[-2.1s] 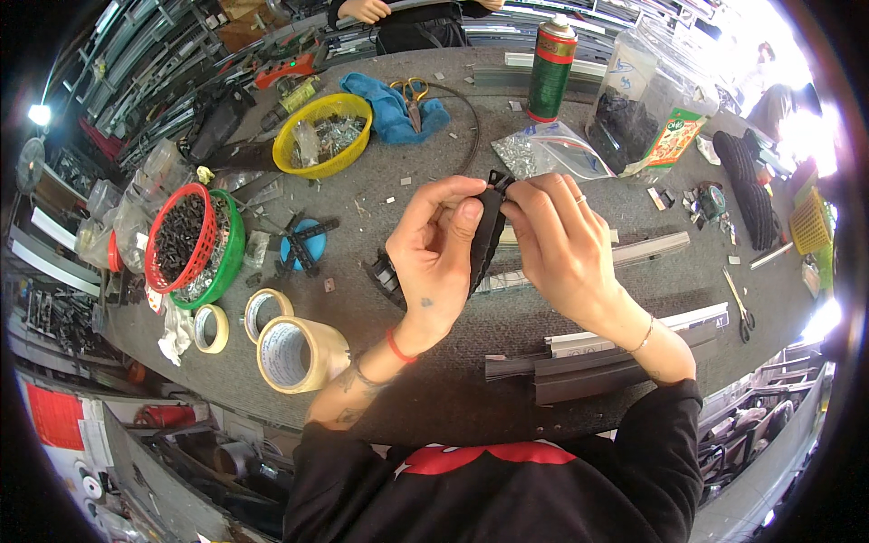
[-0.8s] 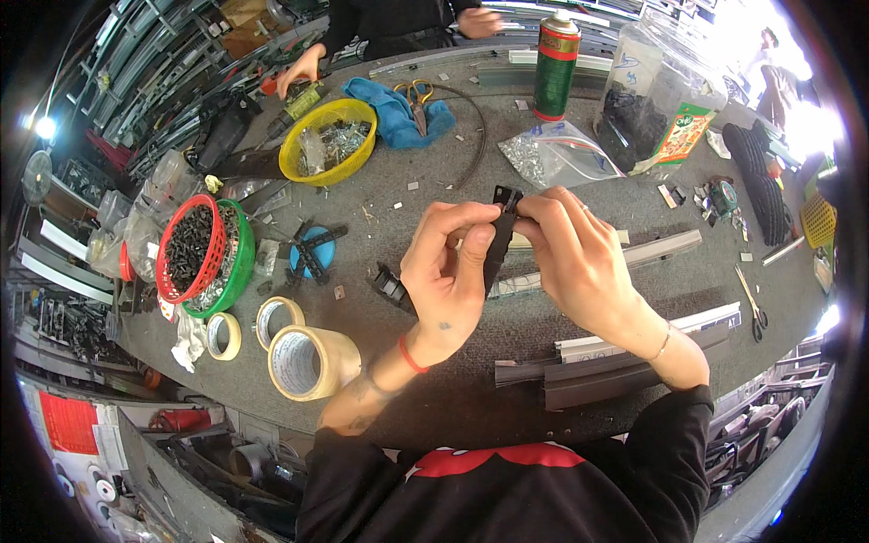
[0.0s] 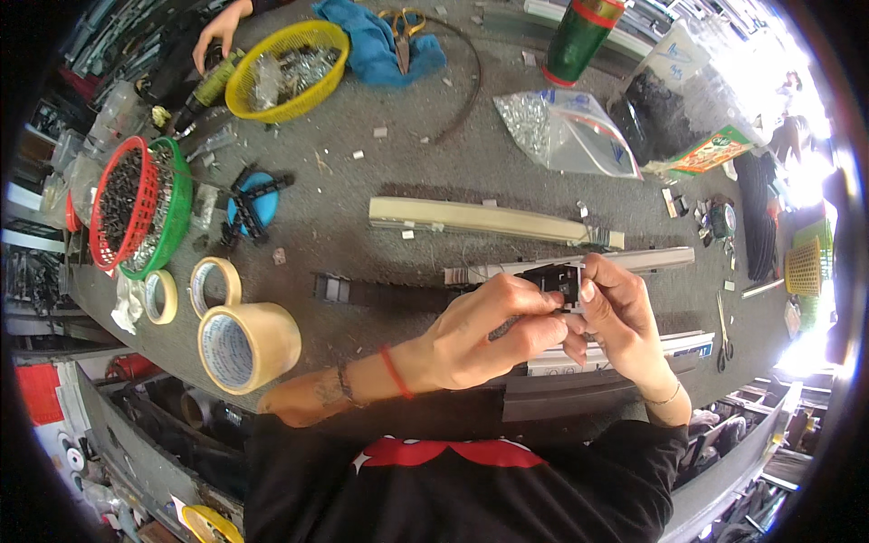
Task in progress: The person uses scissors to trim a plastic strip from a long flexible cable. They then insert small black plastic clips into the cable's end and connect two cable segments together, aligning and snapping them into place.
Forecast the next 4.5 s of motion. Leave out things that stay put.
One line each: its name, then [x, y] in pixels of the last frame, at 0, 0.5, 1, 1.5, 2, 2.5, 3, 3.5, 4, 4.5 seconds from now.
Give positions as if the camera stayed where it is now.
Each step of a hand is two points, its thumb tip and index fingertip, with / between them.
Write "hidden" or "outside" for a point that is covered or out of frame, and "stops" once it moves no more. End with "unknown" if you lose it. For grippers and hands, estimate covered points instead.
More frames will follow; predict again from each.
left hand: [536, 324]/[559, 325] [541, 352]/[570, 334] [543, 356]/[570, 336] [543, 350]/[563, 337] [537, 341]/[557, 331] [537, 337]/[554, 335] [542, 327]/[553, 330] [545, 321]/[556, 319] [539, 327]/[550, 330] [538, 333]/[551, 337]
right hand: [580, 285]/[568, 300] [578, 306]/[579, 292] [583, 303]/[583, 293] [579, 310]/[579, 307] [576, 308]/[577, 302] [574, 315]/[576, 299] [572, 316]/[576, 297] [569, 316]/[576, 295] [565, 322]/[571, 303] [570, 326]/[572, 318]

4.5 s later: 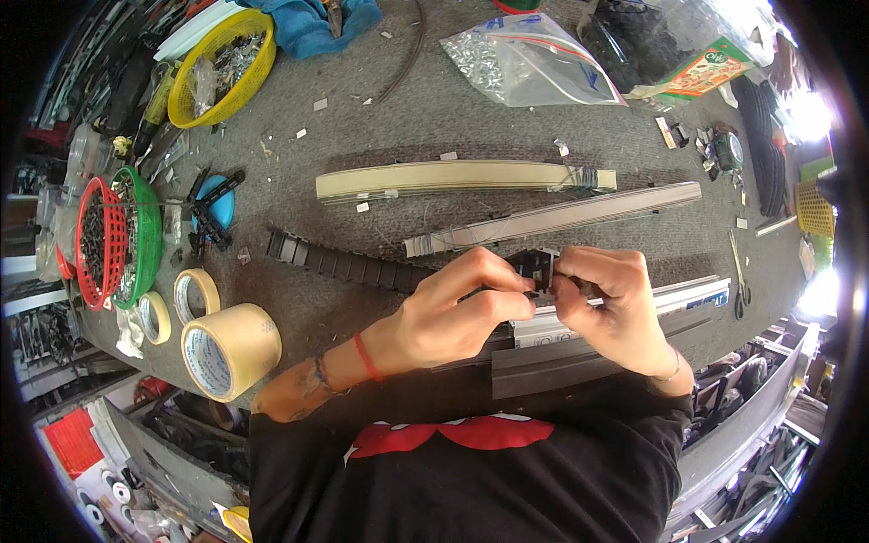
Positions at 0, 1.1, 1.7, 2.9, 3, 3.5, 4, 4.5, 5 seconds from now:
black segmented cable chain: [405, 278] [459, 364] [413, 309] [398, 306] [399, 307] [395, 302] [381, 295] [403, 301] [389, 299]
left hand: [517, 302]/[527, 310] [464, 386]/[426, 351] [510, 382]/[540, 404] [522, 337]/[540, 353] [521, 336]/[544, 354] [522, 336]/[533, 349] [524, 320]/[516, 269] [532, 340]/[536, 346] [528, 330]/[523, 333]
right hand: [555, 291]/[557, 281] [483, 376]/[477, 283] [566, 321]/[585, 322] [569, 304]/[576, 303] [569, 304]/[577, 303] [560, 303]/[571, 296] [559, 297]/[572, 283] [569, 324]/[574, 314] [567, 315]/[567, 308]

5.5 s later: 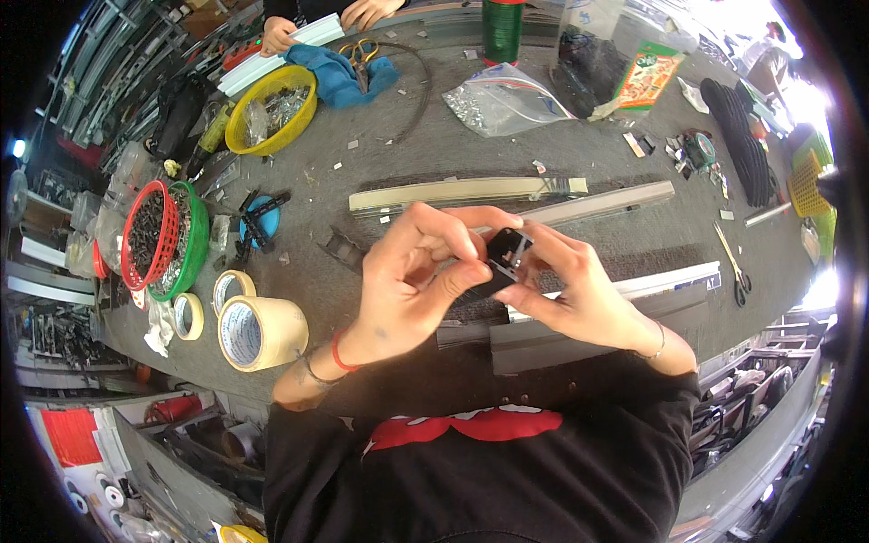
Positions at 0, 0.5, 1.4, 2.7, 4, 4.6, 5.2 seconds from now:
black segmented cable chain: [455, 282] [502, 257] [583, 384] [646, 225] stops
black segmented cable chain: hidden hidden hidden hidden [600, 188] [620, 40] [685, 29]
clear plastic jar with green and orange label: [615, 58] [615, 58] [615, 58] [615, 58] [615, 58] [667, 133] [681, 109]
left hand: [489, 271]/[464, 247] [461, 310]/[440, 234] [539, 457]/[529, 424] [565, 286]/[556, 246] [632, 193]/[584, 119] [722, 114]/[681, 61] [733, 78]/[710, 66]
right hand: [500, 292]/[501, 243] [593, 238]/[573, 256] [674, 345]/[656, 344] [747, 198]/[744, 195] [737, 127]/[749, 106] [707, 226]/[706, 213] [659, 78]/[648, 68]

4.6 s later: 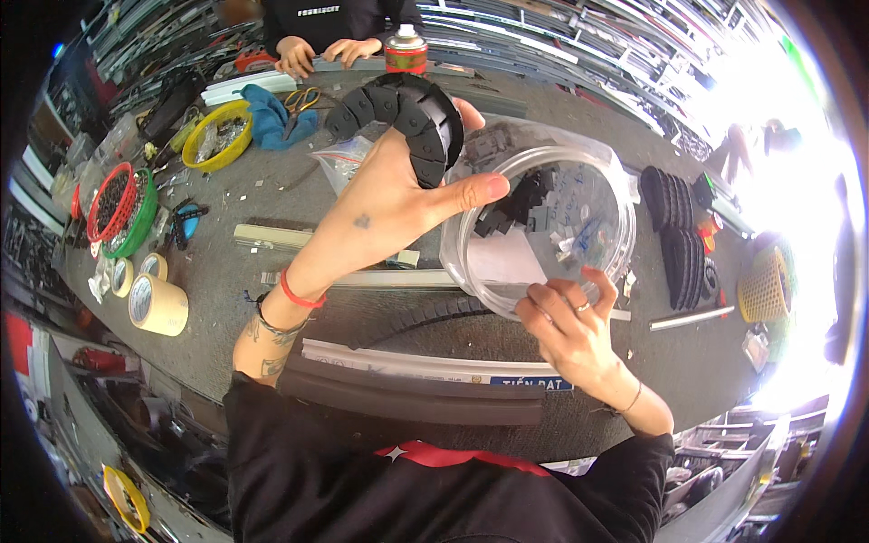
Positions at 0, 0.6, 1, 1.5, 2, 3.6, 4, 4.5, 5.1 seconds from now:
black segmented cable chain: [424, 115] [509, 92] [506, 88] [425, 91] [413, 229] [330, 313] [334, 336] [324, 320] [335, 299]
clear plastic jar with green and orange label: [538, 217] [551, 191] [555, 181] [507, 117] [506, 124] stops
black plastic end clip: hidden hidden hidden [595, 50] [611, 223] [410, 311] [408, 297] [464, 274] [493, 281]
left hand: [505, 189]/[469, 131] [562, 142]/[532, 132] [564, 131]/[537, 123] [474, 20]/[462, 52] [421, 308]/[454, 273] [244, 213]/[263, 200] [206, 305]/[181, 292] [424, 343]/[438, 317] [432, 330]/[429, 254]
right hand: [535, 322]/[525, 307] [538, 156]/[532, 145] [525, 157]/[508, 134] [605, 80]/[613, 65] [631, 228]/[611, 208] [427, 296]/[411, 274] [399, 292]/[406, 270] [474, 264]/[457, 252] [478, 319]/[511, 240]

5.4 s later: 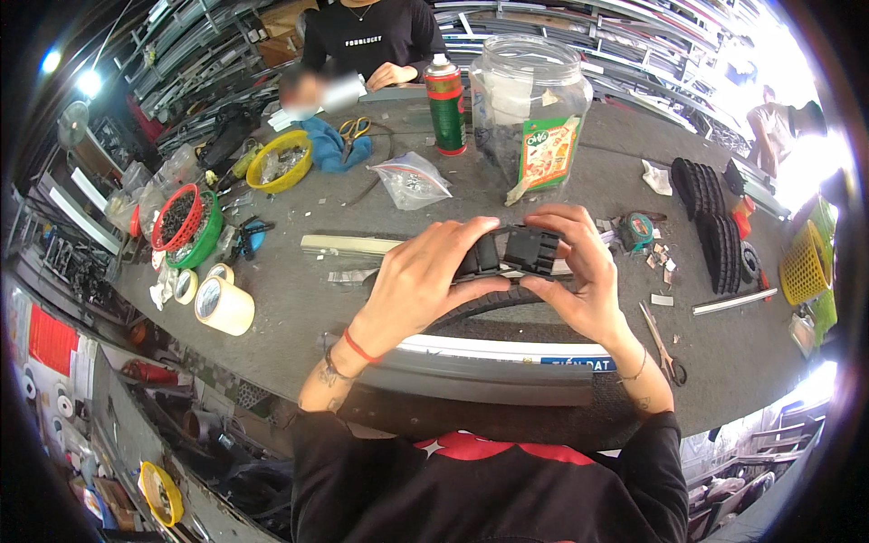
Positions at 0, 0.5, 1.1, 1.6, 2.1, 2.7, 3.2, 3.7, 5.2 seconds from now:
black segmented cable chain: [407, 276] [416, 281] [425, 288] [425, 297] [433, 310] [437, 321] [438, 322] [435, 327] [397, 300]
black plastic end clip: [531, 248] [534, 267] [543, 298] [542, 313] [564, 325] [545, 357] [561, 397] [574, 403] [516, 347]
left hand: [496, 290]/[490, 218] [501, 296]/[486, 237] [515, 324]/[504, 267] [521, 339]/[507, 276] [528, 355]/[514, 288] [512, 387]/[514, 312] [518, 371]/[528, 352] [515, 374]/[534, 373] [440, 365]/[438, 326]
right hand: [523, 282]/[532, 221] [524, 305]/[534, 245] [534, 325]/[540, 271] [531, 363]/[536, 291] [546, 365]/[564, 295] [539, 381]/[544, 317] [568, 406]/[563, 357] [573, 384]/[576, 357] [524, 344]/[502, 315]

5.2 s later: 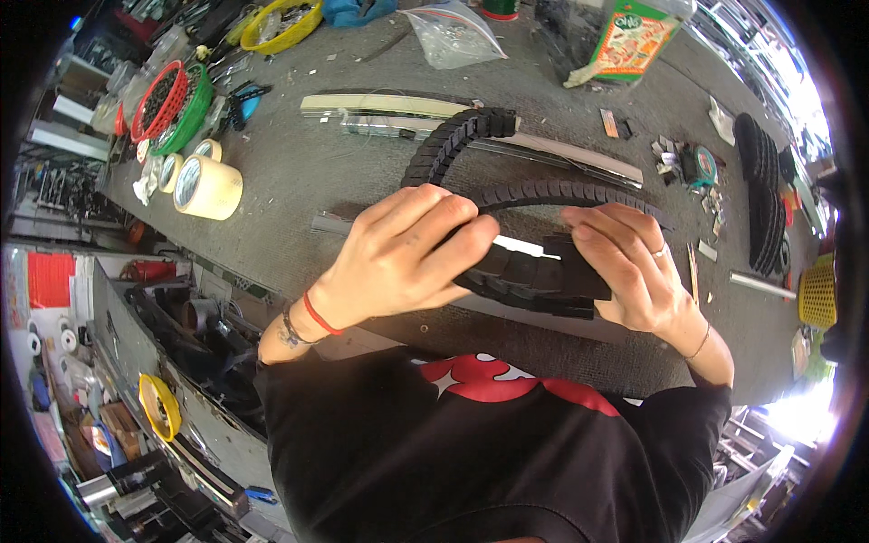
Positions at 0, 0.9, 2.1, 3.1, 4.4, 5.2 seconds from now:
black segmented cable chain: [424, 176] [646, 114] [689, 269] [763, 318] [691, 342] [702, 347]
black plastic end clip: [581, 271] [777, 229] [746, 336] [749, 378] [743, 342] [767, 339]
left hand: [475, 275]/[483, 223] [441, 120]/[434, 95] [539, 342]/[566, 256] [556, 322]/[577, 269] [685, 336]/[680, 313] [679, 330]/[688, 310]
right hand: [585, 266]/[579, 226] [785, 241]/[766, 209] [735, 346]/[753, 322] [747, 364]/[760, 346] [710, 362]/[742, 341] [677, 382]/[695, 321]

